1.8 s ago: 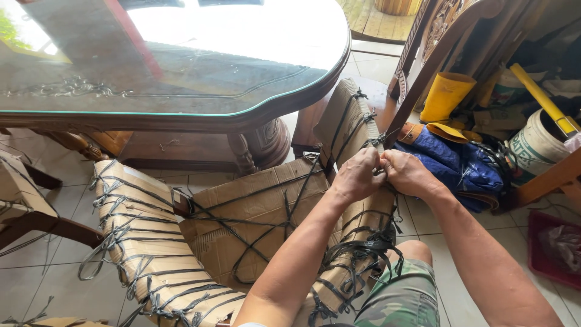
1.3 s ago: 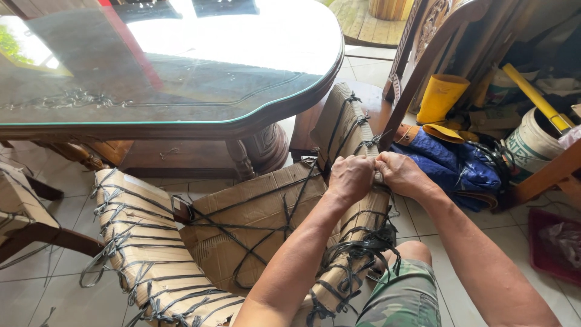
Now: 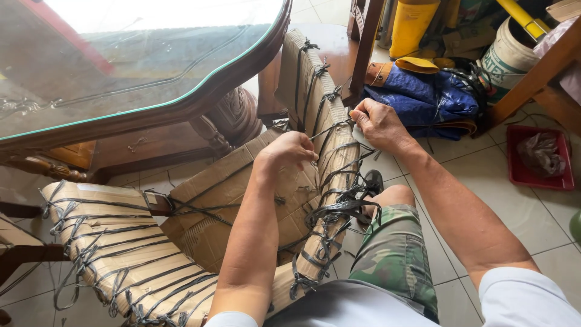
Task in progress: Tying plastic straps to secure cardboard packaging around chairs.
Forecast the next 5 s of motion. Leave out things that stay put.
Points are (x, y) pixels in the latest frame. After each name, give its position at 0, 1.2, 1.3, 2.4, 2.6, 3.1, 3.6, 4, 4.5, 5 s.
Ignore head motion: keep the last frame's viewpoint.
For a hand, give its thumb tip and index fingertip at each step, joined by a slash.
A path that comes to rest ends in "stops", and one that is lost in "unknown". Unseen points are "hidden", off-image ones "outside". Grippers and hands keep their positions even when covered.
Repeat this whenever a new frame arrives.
black plastic strap: (332, 127) (341, 115) (342, 114) (347, 111) (349, 114) (344, 113) (344, 110) (345, 110) (341, 115) (338, 117)
left hand: (314, 159)/(313, 156) (335, 99)/(335, 101) (333, 97)/(334, 100) (347, 123)/(351, 119) (347, 116)/(348, 115) (341, 112)/(341, 110) (342, 110)/(341, 110) (341, 109)/(339, 107) (334, 106)/(333, 105) (313, 107)/(319, 113)
right hand: (351, 114)/(355, 123) (346, 113)/(352, 123) (348, 112)/(351, 123) (348, 107)/(353, 117) (353, 106)/(353, 111) (351, 109)/(350, 117) (350, 106)/(350, 115) (355, 103)/(353, 113) (350, 111)/(342, 103) (351, 109)/(349, 119)

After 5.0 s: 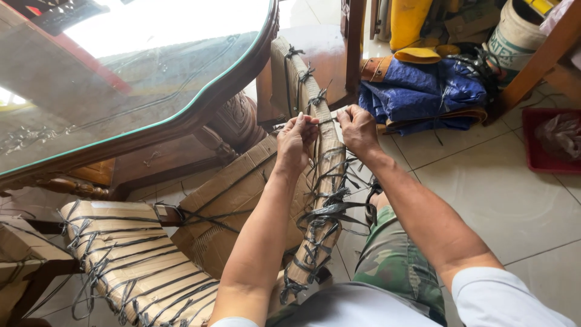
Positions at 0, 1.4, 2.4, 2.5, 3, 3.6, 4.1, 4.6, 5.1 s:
left hand: (301, 113)/(308, 118) (329, 117)/(327, 114) (319, 119)/(322, 104) (318, 118)/(326, 107) (320, 118)/(325, 118) (320, 120)/(324, 118) (325, 122)/(327, 115) (327, 121)/(324, 121) (316, 122)/(315, 121)
right hand: (339, 111)/(339, 121) (336, 111)/(339, 109) (332, 124)/(335, 114) (330, 122)/(332, 114) (321, 118)/(317, 118) (323, 125)/(322, 124) (323, 122)/(323, 131) (324, 121)/(319, 124) (324, 122)/(320, 120)

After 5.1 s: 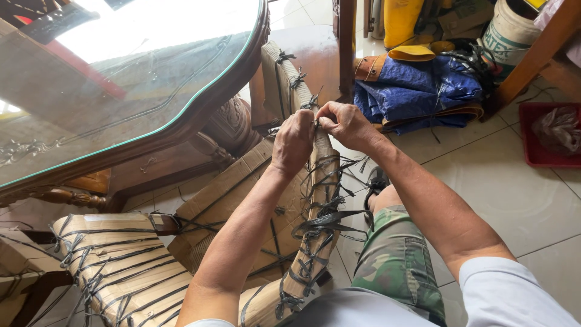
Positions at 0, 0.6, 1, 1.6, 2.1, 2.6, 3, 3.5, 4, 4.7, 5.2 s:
black plastic strap: (316, 124) (318, 123) (313, 114) (315, 117) (314, 120) (315, 120) (314, 120) (317, 120) (285, 151) stops
black plastic strap: hidden hidden hidden hidden hidden hidden hidden hidden (348, 154) (316, 155) (235, 162)
left hand: (313, 122)/(312, 121) (312, 127)/(302, 121) (309, 124)/(305, 116) (317, 119)/(314, 117) (310, 123)/(308, 126) (318, 126)/(313, 133) (317, 123)/(314, 130) (313, 123)/(313, 132) (305, 144)/(310, 157) (294, 180)/(293, 191) (204, 198)/(206, 205)
right hand: (321, 122)/(318, 120) (329, 121)/(327, 119) (331, 112)/(324, 106) (324, 111)/(324, 110) (321, 114)/(324, 114) (321, 113)/(325, 115) (320, 113)/(326, 116) (324, 109)/(328, 109) (362, 156)/(355, 158) (350, 136)/(351, 140) (270, 112)/(290, 119)

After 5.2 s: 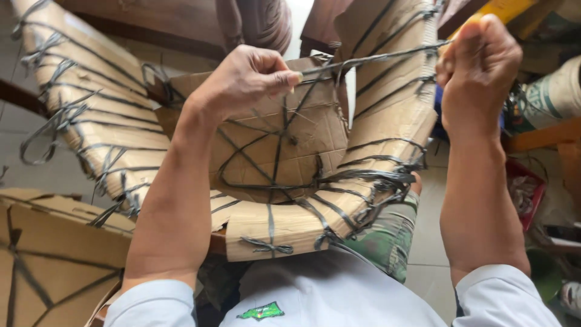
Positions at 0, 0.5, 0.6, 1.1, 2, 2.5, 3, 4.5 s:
black plastic strap: (368, 60) outside outside (245, 3) (293, 57) (277, 65) (246, 20) (244, 74)
left hand: (300, 80)/(294, 89) (176, 4)/(189, 35) (158, 2)/(173, 27) outside/(129, 21) (279, 65)/(277, 73) (268, 70)/(269, 80) (119, 2)/(136, 28) (26, 20)/(60, 10)
right hand: (467, 28)/(456, 52) outside outside outside/(361, 12) (313, 29)/(320, 65) (279, 65)/(280, 70) (347, 23)/(340, 37) (340, 60)/(342, 68)

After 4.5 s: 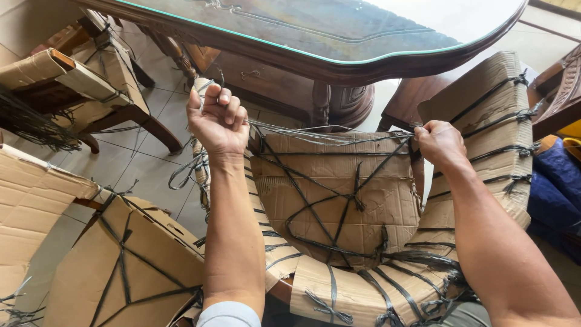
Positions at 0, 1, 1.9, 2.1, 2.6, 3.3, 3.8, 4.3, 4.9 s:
black plastic strap: (327, 137) (354, 141) (403, 168) (396, 192) (399, 203) (444, 224) (502, 234) (492, 183) (496, 190)
left hand: (189, 91)/(212, 86) (358, 145)/(355, 139) (368, 173)/(365, 173) (366, 187)/(365, 187) (383, 211)/(377, 212) (375, 191)/(363, 194) (442, 164)/(439, 169) (483, 172)/(483, 171) (484, 193)/(489, 191)
right hand: (416, 132)/(417, 138) (358, 138)/(357, 140) outside/(564, 138) (496, 191)/(487, 188) (396, 221)/(392, 209) (492, 242)/(480, 245) outside (501, 195)/(498, 200) (512, 181)/(499, 171)

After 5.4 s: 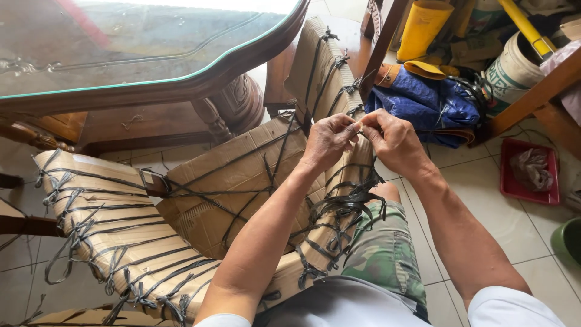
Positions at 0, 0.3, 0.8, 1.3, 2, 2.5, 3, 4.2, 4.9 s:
black plastic strap: (360, 131) (362, 134) (352, 135) (358, 133) (353, 132) (351, 134) (343, 137) (367, 136) (369, 134)
left hand: (358, 127)/(360, 126) (356, 130)/(358, 130) (353, 127)/(354, 130) (354, 128)/(353, 136) (354, 126)/(353, 136) (352, 122)/(353, 133) (339, 113)/(338, 116) (359, 137)/(356, 140) (367, 127)/(366, 125)
right hand: (363, 129)/(359, 127) (369, 127)/(371, 127) (354, 137)/(352, 123) (358, 122)/(365, 136) (354, 136)/(353, 119) (353, 133)/(355, 130) (350, 135)/(351, 135) (377, 134)/(379, 144) (376, 130)/(376, 141)

